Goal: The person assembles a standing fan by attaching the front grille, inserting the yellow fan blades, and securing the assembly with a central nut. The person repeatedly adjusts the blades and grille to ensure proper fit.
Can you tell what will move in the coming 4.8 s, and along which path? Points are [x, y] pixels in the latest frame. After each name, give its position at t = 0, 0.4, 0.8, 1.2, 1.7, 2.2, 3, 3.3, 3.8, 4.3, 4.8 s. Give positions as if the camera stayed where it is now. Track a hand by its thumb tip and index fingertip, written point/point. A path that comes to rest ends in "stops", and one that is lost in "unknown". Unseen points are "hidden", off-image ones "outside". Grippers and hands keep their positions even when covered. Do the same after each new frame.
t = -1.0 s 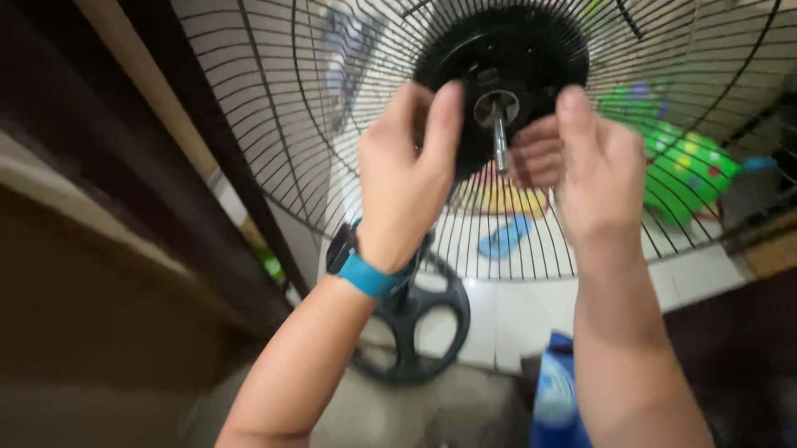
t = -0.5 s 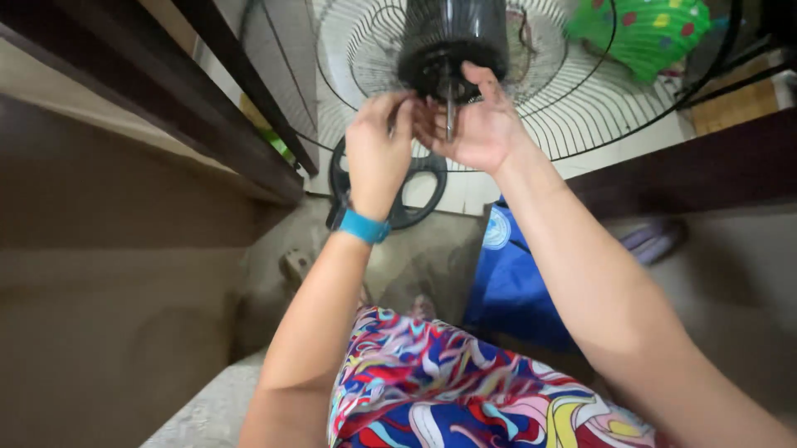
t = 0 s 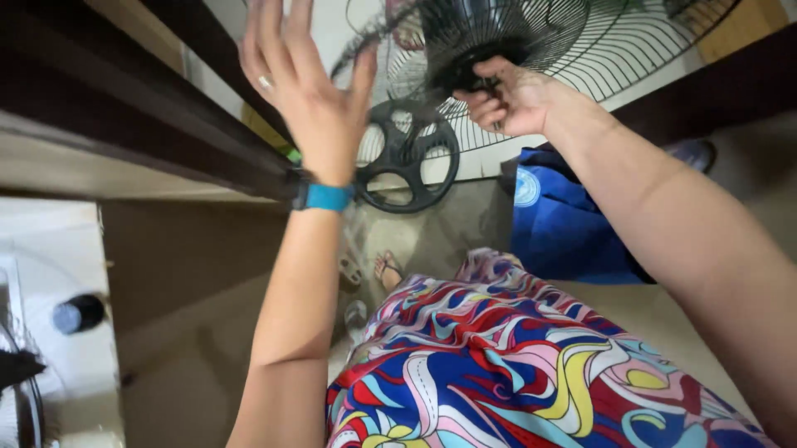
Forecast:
black wire fan grille: [473, 65] [487, 57] [479, 61] [468, 61] [444, 60] [449, 69] [440, 88] [436, 88] [412, 91] [383, 87] [372, 94]
black plastic grille lock nut: [474, 77] [486, 77] [483, 82] [474, 73] [450, 72] [448, 72] [436, 96] [430, 97] [427, 96] [414, 94] [402, 105]
left hand: [370, 57]/[327, 21] [389, 58]/[372, 45] [389, 54]/[370, 32] [419, 128]/[414, 122] [443, 77]/[448, 92] [428, 76]/[455, 101] [416, 101]/[428, 112] [401, 106]/[426, 123] [406, 125]/[422, 126] [380, 102]/[418, 120] [401, 109]/[414, 112]
right hand: [476, 70]/[464, 96] [476, 76]/[481, 99] [480, 77]/[475, 108] [502, 63]/[484, 92] [479, 67]/[469, 91] [475, 61]/[469, 87] [457, 86]/[455, 94] [454, 88]/[460, 90] [408, 110]/[456, 94] [391, 112]/[437, 125] [388, 125]/[425, 119]

